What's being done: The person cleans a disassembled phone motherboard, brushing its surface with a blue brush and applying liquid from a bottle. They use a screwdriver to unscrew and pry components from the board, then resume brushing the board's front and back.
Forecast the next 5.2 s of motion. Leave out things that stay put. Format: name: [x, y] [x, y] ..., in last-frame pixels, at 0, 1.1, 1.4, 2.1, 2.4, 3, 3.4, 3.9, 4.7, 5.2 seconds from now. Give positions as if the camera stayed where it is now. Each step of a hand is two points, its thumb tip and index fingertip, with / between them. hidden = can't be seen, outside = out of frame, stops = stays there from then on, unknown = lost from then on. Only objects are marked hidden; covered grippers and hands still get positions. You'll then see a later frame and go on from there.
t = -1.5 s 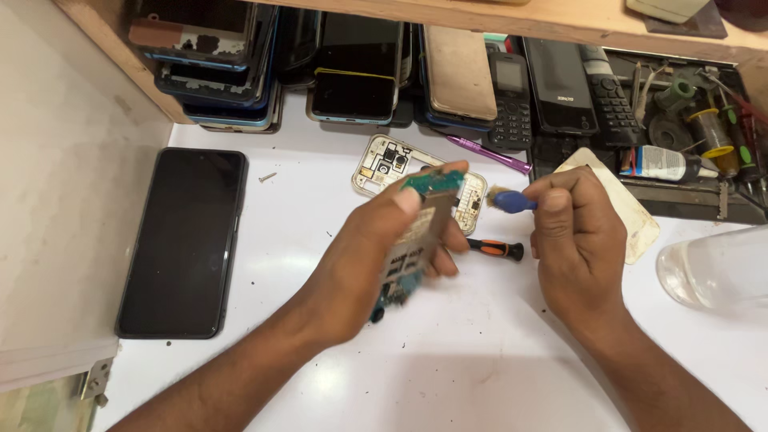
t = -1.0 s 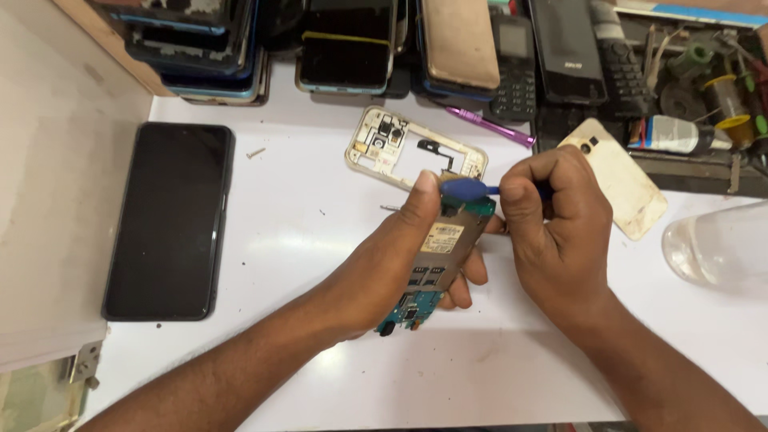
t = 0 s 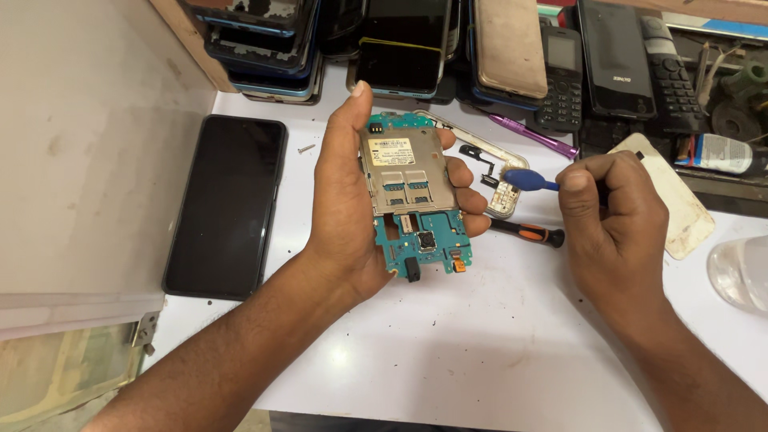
green phone motherboard: [415, 194] [397, 182] [410, 191] [452, 233] [454, 238] [471, 267] [433, 216] [412, 202] [366, 164] [359, 163]
blue brush: [550, 185] [579, 164] [581, 167] [558, 185] [559, 188] [548, 200] [600, 146] [541, 200] [692, 223] [701, 228]
white phone mid-frame: [478, 162] [478, 162] [478, 162] [478, 162] [478, 162] [478, 162] [478, 162] [483, 164] [520, 155] [526, 171]
left hand: [353, 88]/[450, 140] [330, 91]/[438, 121] [348, 97]/[468, 138] [416, 138]/[520, 202] [418, 142]/[526, 208] [483, 196]/[523, 243] [398, 121]/[491, 176] [383, 125]/[455, 144] [430, 181]/[395, 134] [412, 190]/[414, 136]
right hand: [568, 172]/[568, 185] [612, 164]/[600, 162] [613, 166]/[600, 161] [588, 178]/[567, 193] [589, 180]/[566, 193] [570, 189]/[564, 196] [613, 156]/[612, 156] [498, 220]/[527, 162] [599, 179]/[589, 143] [648, 176]/[602, 151]

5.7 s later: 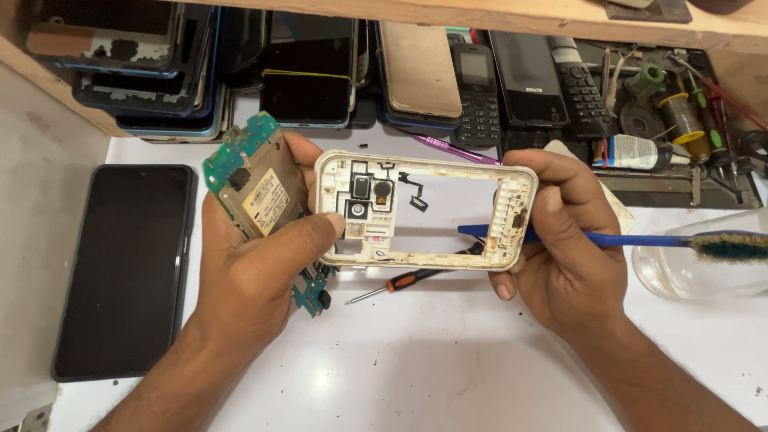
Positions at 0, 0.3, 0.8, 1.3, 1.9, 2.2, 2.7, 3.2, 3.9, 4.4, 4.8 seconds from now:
green phone motherboard: [269, 206] [270, 201] [293, 186] [309, 168] [318, 161] [325, 191] [357, 173] [394, 193] [379, 191] [380, 198] [359, 262]
blue brush: [618, 240] [621, 237] [600, 217] [586, 202] [559, 194] [536, 176] [537, 185] [539, 195] [528, 180] [521, 172] [500, 240]
white phone mid-frame: [426, 211] [422, 212] [420, 216] [424, 222] [426, 238] [437, 207] [424, 221] stops
left hand: [329, 227]/[321, 165] [329, 221]/[321, 165] [340, 208]/[332, 156] [349, 190]/[342, 145] [369, 147]/[347, 121] [299, 101]/[339, 108] [311, 90]/[394, 114] [381, 115]/[426, 126] [344, 107]/[427, 147] [352, 117]/[425, 152] [320, 165]/[423, 183]
right hand: [562, 195]/[519, 169] [549, 199]/[509, 148] [524, 197]/[495, 142] [512, 181]/[492, 130] [506, 151]/[497, 129] [496, 142]/[505, 121] [487, 119]/[487, 108] [494, 133]/[495, 125] unknown

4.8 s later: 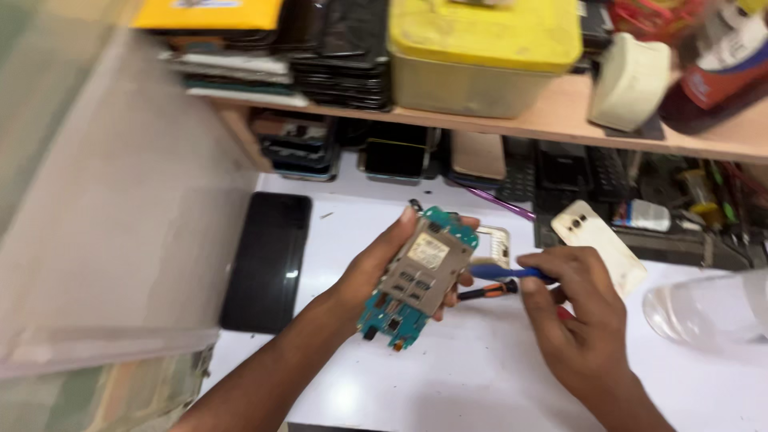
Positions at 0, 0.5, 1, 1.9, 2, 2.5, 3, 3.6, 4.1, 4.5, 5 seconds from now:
green phone motherboard: [419, 277] [412, 320] [425, 372] [432, 348] [428, 343] [427, 338] [423, 337] [410, 346] [368, 333] [330, 332] [338, 330]
blue brush: [528, 274] [500, 293] [497, 328] [506, 315] [500, 318] [490, 325] [487, 326] [548, 267] [571, 262] [552, 238] [560, 245]
red-handled screwdriver: [562, 313] [562, 313] [562, 313] [562, 313] [562, 313] [562, 313] [562, 313] [562, 313] [562, 313] [562, 313] [542, 295]
left hand: [402, 206]/[471, 224] [409, 250]/[461, 261] [432, 306]/[469, 309] [436, 279]/[496, 286] [438, 283]/[485, 285] [426, 268]/[475, 284] [405, 263]/[477, 279] [392, 286]/[470, 279] [342, 278]/[418, 258] [304, 280]/[375, 252] [314, 280]/[382, 256]
right hand: [532, 281]/[528, 263] [505, 304]/[505, 277] [510, 348]/[509, 326] [514, 333]/[521, 314] [510, 335]/[517, 316] [497, 342]/[499, 323] [493, 339]/[496, 320] [554, 285]/[557, 276] [562, 274]/[567, 256] [545, 268]/[544, 247] [537, 295]/[542, 285]

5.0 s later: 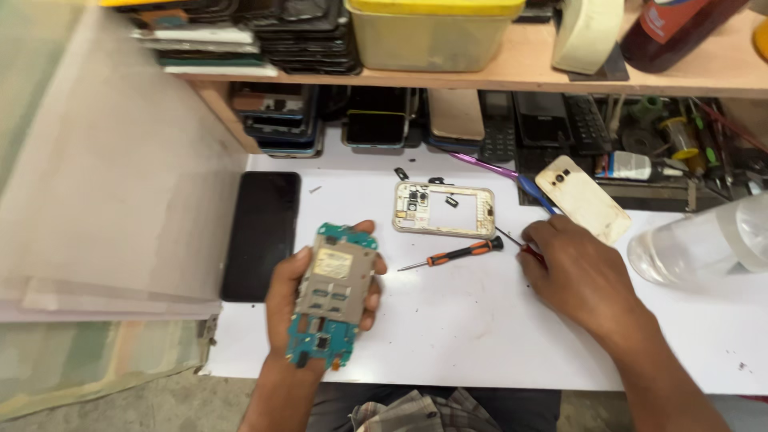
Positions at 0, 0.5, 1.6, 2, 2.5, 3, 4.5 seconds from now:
green phone motherboard: [332, 295] [384, 265] [405, 273] [453, 200] [417, 187] [392, 224] [388, 235]
red-handled screwdriver: [526, 248] [536, 246] [486, 246] [495, 190] [474, 191] [481, 205] [490, 212]
left hand: [305, 249]/[371, 224] [366, 220]/[428, 191] [428, 249]/[421, 201] [442, 160]/[442, 146] [406, 119]/[451, 132] [387, 149]/[441, 170] [390, 157]/[445, 186]
right hand: [526, 253]/[532, 244] [550, 256]/[544, 243] [503, 265]/[496, 250] [469, 180]/[470, 182] [495, 203]/[496, 191] [470, 223]/[457, 208] [463, 226]/[450, 211]

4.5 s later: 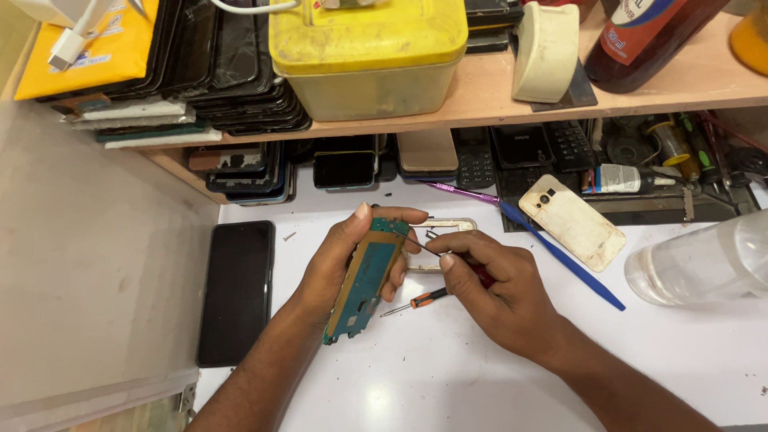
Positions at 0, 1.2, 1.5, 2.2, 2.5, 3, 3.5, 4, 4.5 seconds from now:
green phone motherboard: [366, 281] [364, 297] [366, 307] [368, 309] [371, 305] [372, 295] [374, 254] [378, 239] [358, 266]
red-handled screwdriver: [460, 264] [447, 266] [433, 274] hidden hidden hidden [438, 192] hidden [468, 239]
left hand: [359, 201]/[424, 221] [385, 222]/[433, 231] [391, 227]/[438, 235] [392, 231]/[437, 242] [391, 225]/[445, 235] [386, 229]/[435, 234] [385, 202]/[418, 226] [383, 193]/[427, 218] [348, 176]/[404, 202]
right hand: [446, 262]/[431, 247] [439, 269]/[424, 254] [444, 274]/[420, 261] [445, 295]/[411, 261] [448, 292]/[419, 258] [441, 280]/[424, 255] [420, 209]/[376, 112] unknown

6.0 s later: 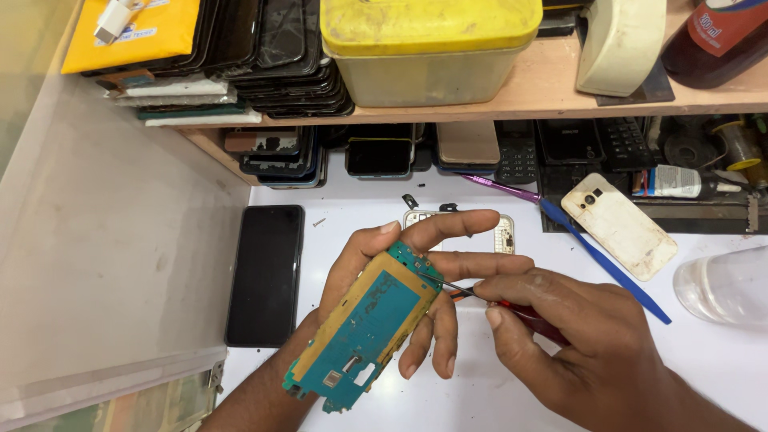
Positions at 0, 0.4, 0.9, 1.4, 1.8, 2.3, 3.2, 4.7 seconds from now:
green phone motherboard: [364, 326] [390, 334] [392, 348] [395, 350] [391, 343] [398, 347] [412, 365] [400, 360]
red-handled screwdriver: [504, 306] [497, 308] [471, 302] [486, 305] [499, 308] [516, 312] [495, 321] [468, 318]
left hand: [393, 216]/[494, 214] [419, 226]/[491, 227] [436, 249]/[490, 268] [436, 255]/[495, 275] [432, 250]/[486, 265] [437, 248]/[495, 253] [448, 269]/[506, 264] [435, 261]/[498, 270]
right hand: [496, 317]/[490, 291] [488, 320]/[482, 297] [481, 309]/[453, 299] [485, 328]/[457, 299] [484, 327]/[469, 304] [488, 307]/[505, 305] [488, 333]/[484, 312] [482, 336]/[448, 311]

